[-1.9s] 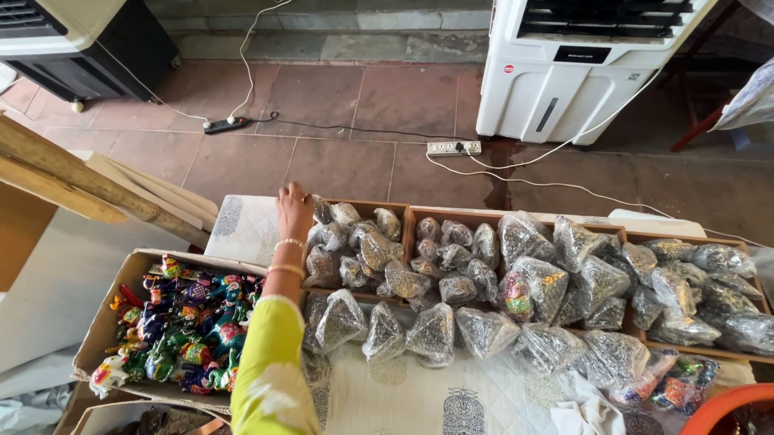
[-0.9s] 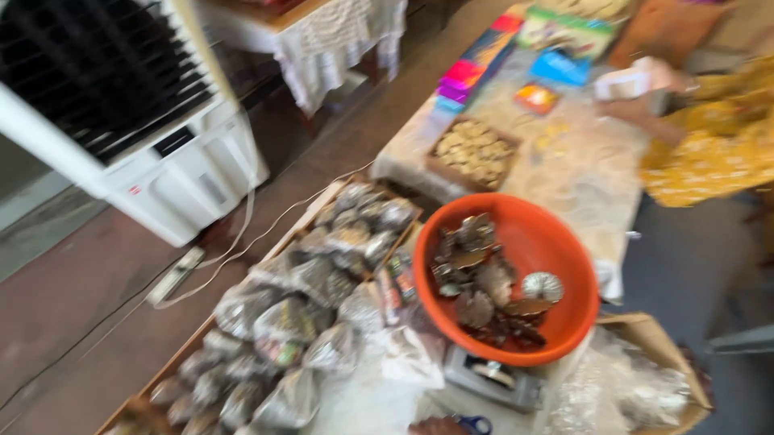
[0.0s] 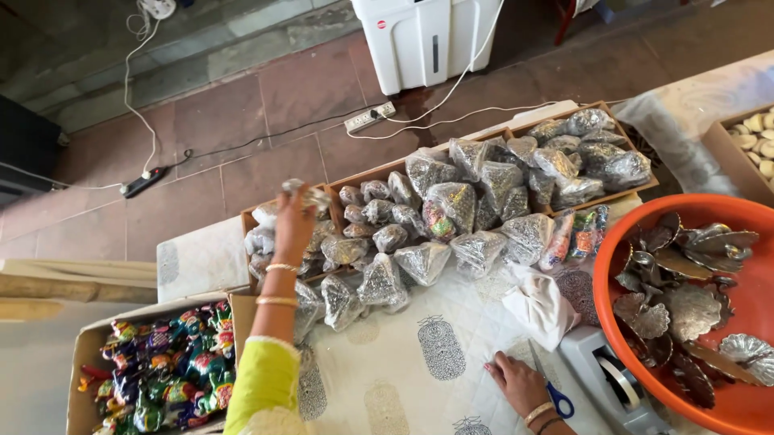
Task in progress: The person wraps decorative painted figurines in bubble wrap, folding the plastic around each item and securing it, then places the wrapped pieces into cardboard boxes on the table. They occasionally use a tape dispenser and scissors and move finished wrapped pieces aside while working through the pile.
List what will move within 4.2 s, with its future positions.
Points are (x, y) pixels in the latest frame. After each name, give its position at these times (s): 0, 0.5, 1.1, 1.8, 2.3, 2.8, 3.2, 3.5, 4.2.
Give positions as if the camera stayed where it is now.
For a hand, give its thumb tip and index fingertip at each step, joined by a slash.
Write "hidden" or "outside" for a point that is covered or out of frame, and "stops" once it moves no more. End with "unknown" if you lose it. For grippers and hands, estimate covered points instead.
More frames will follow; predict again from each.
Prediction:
small metal figurine in clear bubble wrap: (259, 240) (259, 240) (259, 240) (259, 240) (261, 240) (254, 241) (243, 239) (295, 270) (519, 397)
small oblong bubble-wrapped figurine: (307, 195) (322, 210) (301, 228) stops
left hand: (312, 207)/(306, 185) (331, 222)/(322, 200) (304, 226)/(292, 211) (278, 241)/(256, 230) (275, 248)/(254, 225) (266, 245)/(246, 222) (251, 240)/(224, 216) (291, 269)/(267, 239) (513, 374)/(484, 345)

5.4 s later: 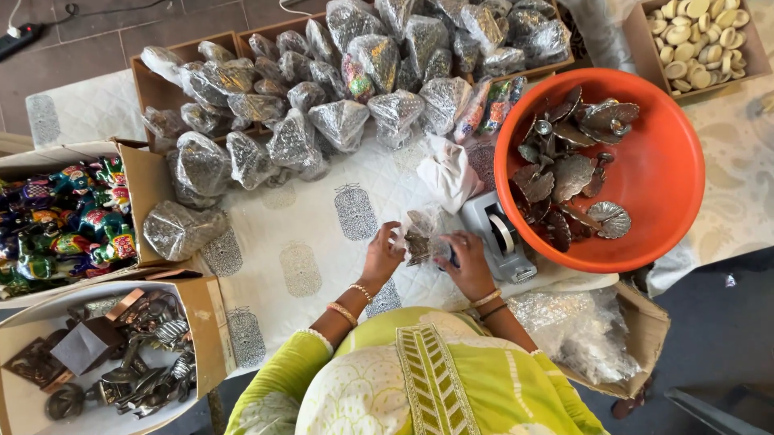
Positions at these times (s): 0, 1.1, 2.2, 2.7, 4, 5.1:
small metal figurine in clear bubble wrap: (417, 244) (425, 243) (433, 234) (411, 226) (416, 230) (410, 234)
left hand: (402, 250)/(397, 224) (408, 260)/(407, 251) (360, 241)/(382, 203) (358, 238)/(380, 200) (406, 245)/(392, 217) (371, 196)/(369, 194)
right hand: (435, 258)/(443, 234) (454, 255)/(452, 238) (430, 258)/(448, 229) (412, 252)/(425, 215) (419, 257)/(420, 218) (418, 261)/(416, 227)

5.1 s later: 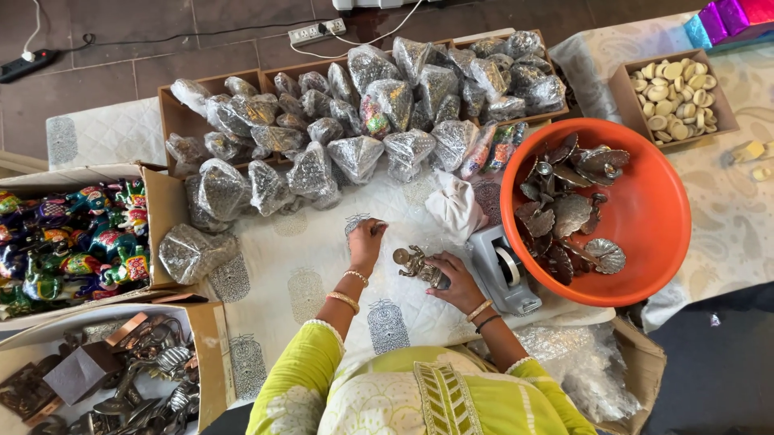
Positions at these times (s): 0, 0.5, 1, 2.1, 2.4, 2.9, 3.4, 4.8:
left hand: (385, 228)/(383, 226) (425, 280)/(428, 272) (367, 288)/(387, 268) (422, 265)/(422, 257) (422, 258)/(422, 252) (421, 278)/(427, 256) (422, 280)/(428, 257) (419, 268)/(429, 260)
right hand: (428, 294)/(427, 260) (428, 294)/(427, 253) (428, 293)/(424, 263) (425, 292)/(429, 258) (428, 291)/(425, 263) (428, 285)/(433, 252) (423, 236)/(428, 221) (431, 235)/(430, 230)

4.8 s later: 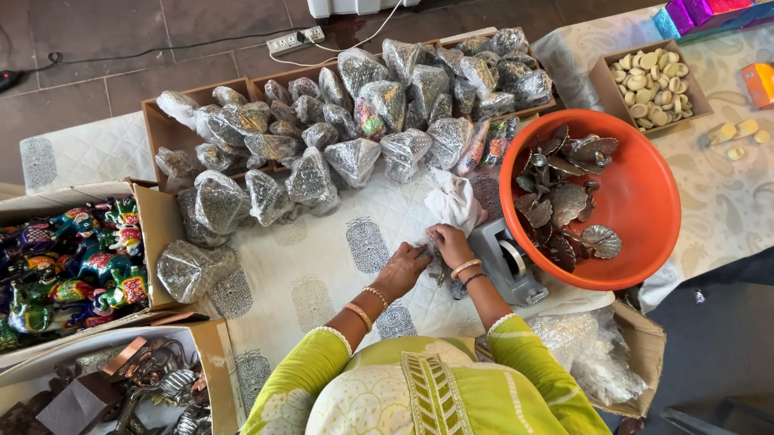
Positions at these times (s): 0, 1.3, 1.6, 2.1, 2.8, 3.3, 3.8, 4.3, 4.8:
right hand: (430, 235)/(428, 230) (427, 276)/(433, 249) (434, 266)/(433, 253) (442, 248)/(443, 241) (458, 288)/(455, 265) (442, 260)/(450, 244) (446, 272)/(454, 255) (440, 267)/(444, 253) (451, 250)/(447, 245)

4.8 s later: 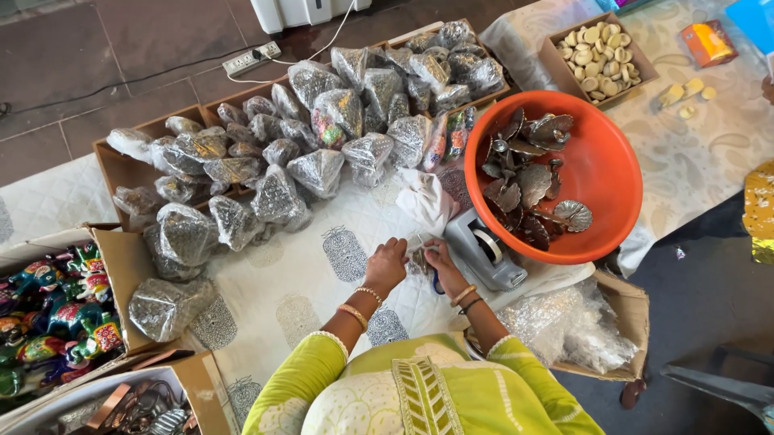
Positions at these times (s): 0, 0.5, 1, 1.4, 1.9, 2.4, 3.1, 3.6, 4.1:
right hand: (430, 249)/(426, 245) (421, 257)/(422, 252) (410, 267)/(421, 238) (424, 287)/(425, 246) (427, 274)/(428, 268) (426, 272)/(425, 256) (410, 284)/(413, 270) (419, 292)/(413, 273) (418, 275)/(423, 254)

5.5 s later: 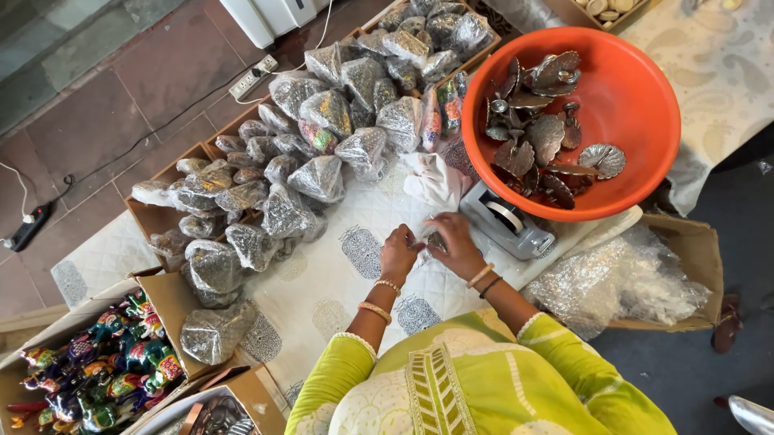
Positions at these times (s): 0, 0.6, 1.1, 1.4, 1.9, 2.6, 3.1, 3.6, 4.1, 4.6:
left hand: (424, 245)/(410, 238) (419, 250)/(413, 241) (422, 245)/(413, 236) (421, 244)/(412, 235) (417, 241)/(418, 238) (413, 235)/(411, 226) (412, 232)/(409, 226) (415, 236)/(416, 233) (417, 254)/(413, 236) (418, 242)/(416, 240)
right hand: (430, 245)/(433, 221) (421, 238)/(422, 232) (422, 237)/(422, 225) (424, 234)/(423, 224) (426, 247)/(421, 230) (422, 240)/(420, 229) (421, 236)/(422, 230) (421, 230)/(420, 222) (421, 229)/(420, 224) (423, 251)/(413, 229)

